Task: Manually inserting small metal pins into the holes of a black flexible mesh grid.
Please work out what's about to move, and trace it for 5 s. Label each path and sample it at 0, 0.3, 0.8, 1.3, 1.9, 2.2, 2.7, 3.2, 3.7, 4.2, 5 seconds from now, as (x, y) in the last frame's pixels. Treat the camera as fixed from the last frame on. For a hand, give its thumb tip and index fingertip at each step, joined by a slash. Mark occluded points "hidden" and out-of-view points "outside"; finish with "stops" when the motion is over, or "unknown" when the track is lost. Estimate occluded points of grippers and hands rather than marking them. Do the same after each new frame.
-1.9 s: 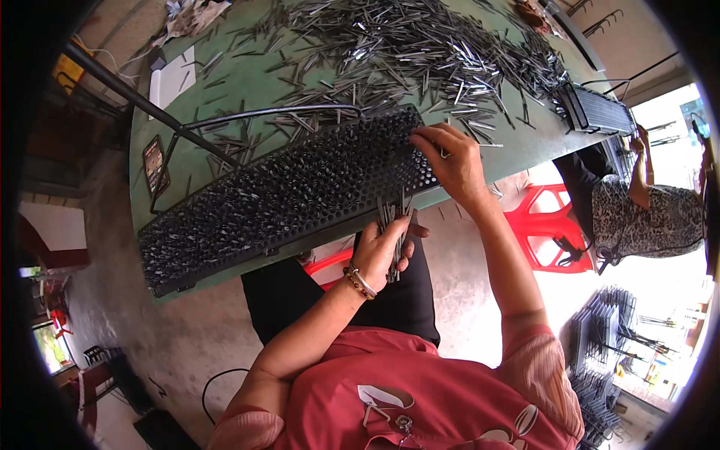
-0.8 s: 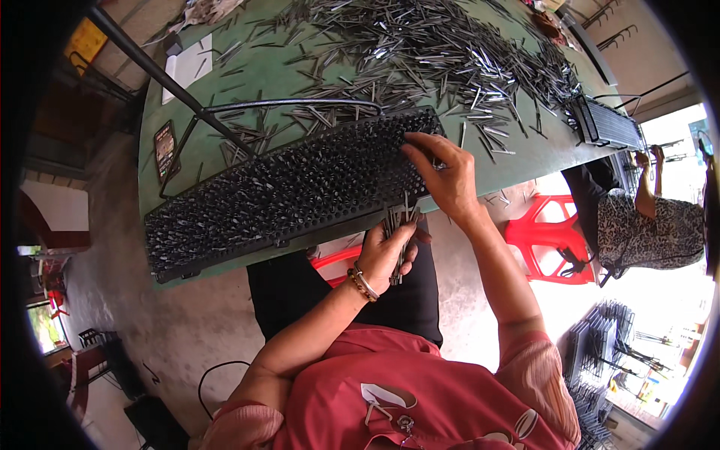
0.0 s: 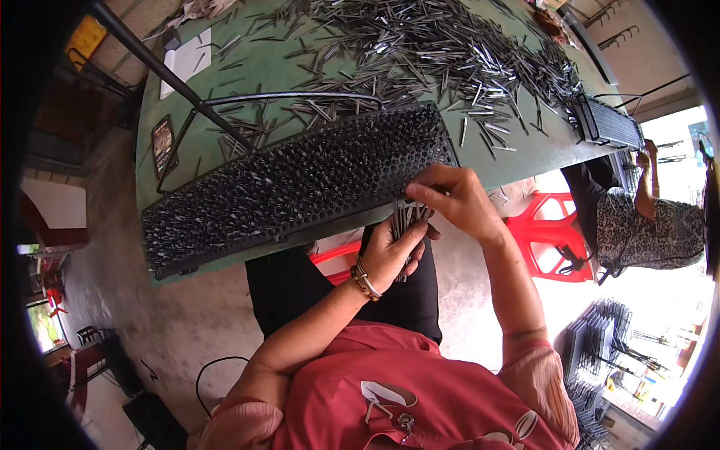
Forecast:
left hand: (421, 222)/(428, 225) (415, 221)/(424, 218) (414, 221)/(424, 219) (413, 216)/(421, 215) (414, 221)/(425, 219) (414, 221)/(424, 217) (424, 220)/(431, 215) (427, 229)/(432, 222) (433, 235)/(436, 230) (430, 226)/(434, 222) (429, 229)/(433, 227)
right hand: (415, 191)/(414, 184) (404, 152)/(404, 137) (389, 174)/(387, 160) (417, 195)/(418, 189) (407, 159)/(405, 146) (407, 168)/(406, 151) (428, 152)/(429, 147) (412, 155)/(411, 142) (413, 203)/(412, 201) (430, 146)/(433, 139) (419, 160)/(421, 152)

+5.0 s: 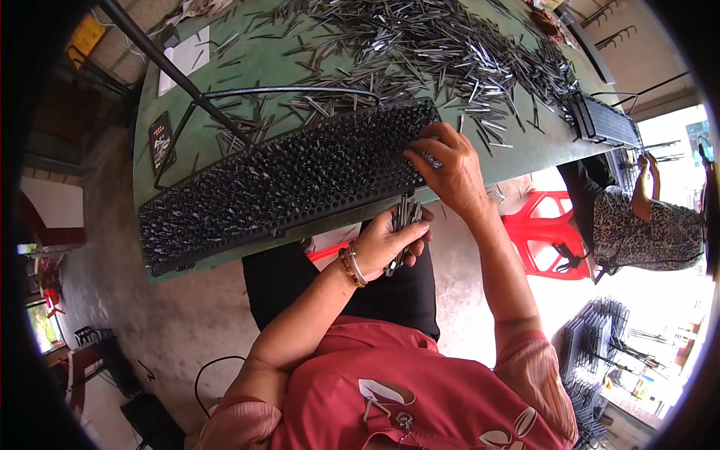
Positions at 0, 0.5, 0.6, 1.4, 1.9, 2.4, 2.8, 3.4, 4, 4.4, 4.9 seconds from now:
bundle of metal pins: (403, 228) (409, 225) (409, 225) (406, 227) (406, 229) (408, 229) (410, 228) (404, 224) (420, 218) (421, 224) (419, 225)
metal pin: hidden (416, 206) (424, 183) hidden hidden hidden hidden hidden hidden hidden hidden
metal pin: hidden hidden hidden hidden hidden hidden hidden hidden (455, 145) (448, 126) hidden
left hand: (425, 223)/(429, 221) (435, 230)/(437, 226) (433, 227)/(437, 225) (428, 221)/(433, 221) (428, 223)/(434, 221) (428, 225)/(432, 222) (431, 226)/(436, 223) (428, 214)/(433, 210) (442, 211)/(447, 210) (441, 221)/(447, 218) (439, 222)/(444, 219)
right hand: (414, 155)/(417, 147) (421, 187)/(418, 190) (433, 166)/(428, 168) (432, 139)/(429, 131) (432, 141)/(428, 131) (430, 141)/(426, 131) (424, 147)/(421, 134) (425, 174)/(426, 172) (469, 137)/(464, 135) (460, 119)/(462, 112) (448, 133)/(449, 124)

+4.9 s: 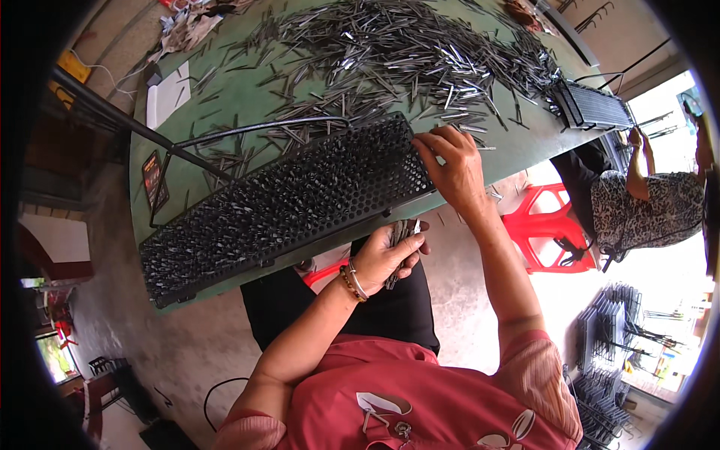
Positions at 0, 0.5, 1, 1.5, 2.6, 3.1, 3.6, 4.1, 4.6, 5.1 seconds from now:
bundle of metal pins: (402, 242) (396, 237) (398, 243) (396, 243) (388, 248) (384, 251) (381, 253) (377, 252) (383, 251) (384, 252)
left hand: (421, 237)/(427, 233) (418, 232)/(424, 226) (425, 238)/(426, 222) (414, 228)/(418, 232) (406, 237)/(414, 236) (393, 232)/(405, 232) (386, 235)/(401, 232) (388, 231)/(399, 228) (390, 225)/(403, 225) (393, 230)/(404, 231)
right hand: (422, 146)/(421, 136) (415, 181)/(413, 173) (404, 223)/(403, 217) (433, 140)/(434, 132) (416, 193)/(411, 197) (391, 162)/(390, 148) (381, 170)/(378, 153) (391, 204)/(391, 198) (407, 162)/(406, 155) (397, 162)/(395, 150)

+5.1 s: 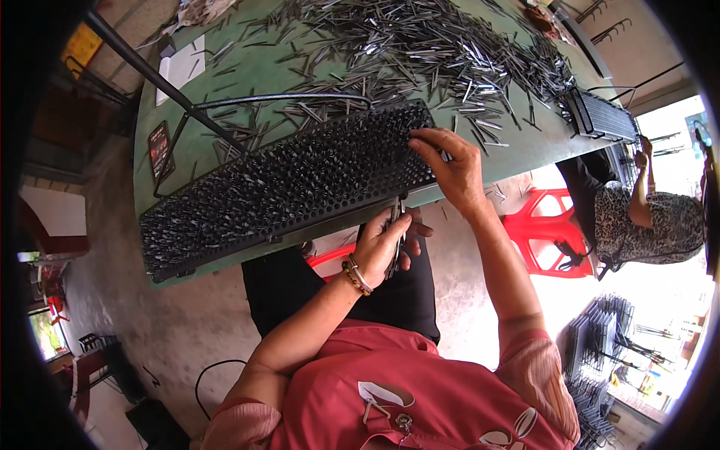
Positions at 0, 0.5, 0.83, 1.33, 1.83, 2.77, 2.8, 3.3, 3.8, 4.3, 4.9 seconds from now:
bundle of metal pins: (396, 236) (400, 240) (401, 234) (400, 235) (395, 240) (410, 236) (411, 235) (406, 248) (400, 242) (396, 228) (405, 233)
metal pin: hidden hidden hidden (430, 165) (421, 148) hidden hidden hidden hidden hidden hidden
left hand: (408, 215)/(418, 217) (412, 219)/(421, 222) (413, 217)/(424, 219) (418, 210)/(429, 215) (398, 198)/(419, 212) (421, 216)/(437, 232) (423, 217)/(439, 232) (416, 218)/(433, 219) (406, 206)/(422, 198) (391, 188)/(404, 175) (405, 198)/(418, 195)
right hand: (418, 147)/(416, 135) (408, 161)/(405, 149) (414, 172)/(412, 165) (445, 145)/(444, 142) (434, 145)/(433, 136) (422, 174)/(419, 161) (421, 182)/(417, 172) (437, 136)/(442, 116) (436, 154)/(435, 137) (422, 247)/(413, 228) (446, 195)/(442, 195)

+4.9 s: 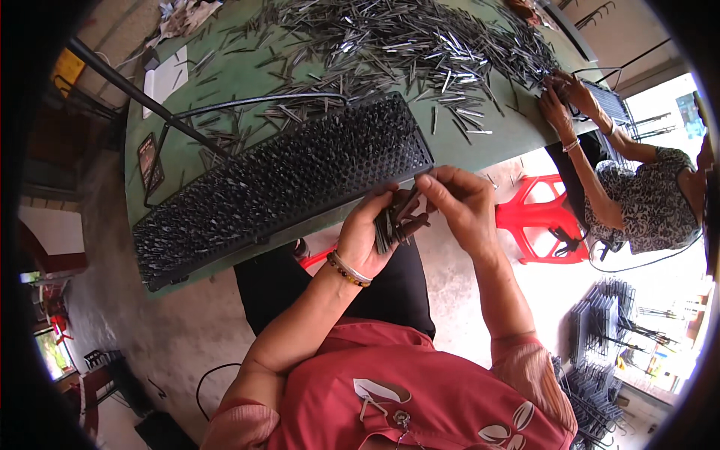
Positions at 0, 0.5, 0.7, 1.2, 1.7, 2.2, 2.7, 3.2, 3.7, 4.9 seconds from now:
bundle of metal pins: (388, 226) (394, 230) (394, 233) (396, 236) (394, 237) (394, 239) (397, 238) (395, 245) stops
metal pin: (407, 204) (405, 195) (422, 162) hidden hidden hidden hidden hidden hidden hidden
metal pin: hidden hidden hidden hidden hidden hidden (407, 196) (420, 156) hidden hidden
left hand: (386, 191)/(399, 187) (393, 193)/(404, 197) (392, 193)/(403, 197) (396, 199)/(408, 205) (395, 200)/(408, 205) (396, 201)/(408, 206) (397, 196)/(410, 199) (404, 203)/(419, 205) (403, 217)/(417, 209) (402, 226)/(420, 212)
right hand: (424, 184)/(421, 185) (418, 172)/(417, 172) (440, 141)/(438, 137) (421, 128)/(422, 119) (415, 140)/(413, 126) (416, 134)/(415, 120) (411, 182)/(404, 177) (433, 142)/(428, 137) (417, 135)/(413, 123) (411, 142)/(407, 128)

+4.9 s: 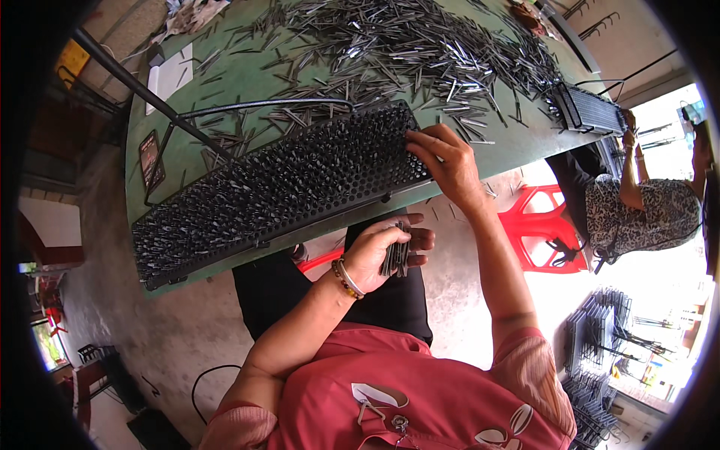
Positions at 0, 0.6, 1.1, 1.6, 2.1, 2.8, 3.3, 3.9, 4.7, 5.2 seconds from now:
bundle of metal pins: (396, 251) (397, 252) (375, 237) (374, 254) (371, 257) (369, 249) (372, 252) (368, 250) (364, 266) (378, 223)
left hand: (404, 234)/(421, 221) (407, 232)/(423, 219) (374, 208)/(378, 182) (377, 224)/(385, 203) (376, 230)/(388, 213) (373, 220)/(383, 208) (376, 223)/(383, 210) (372, 222)/(379, 211) (371, 224)/(380, 223) (387, 230)/(397, 233)
right hand: (415, 151)/(412, 136) (419, 153)/(418, 138) (404, 251)/(396, 231) (402, 195)/(401, 175) (374, 174)/(363, 160) (391, 248)/(384, 233) (383, 156)/(380, 145) (377, 190)/(367, 164) (379, 269)/(362, 264) (387, 217)/(384, 207)

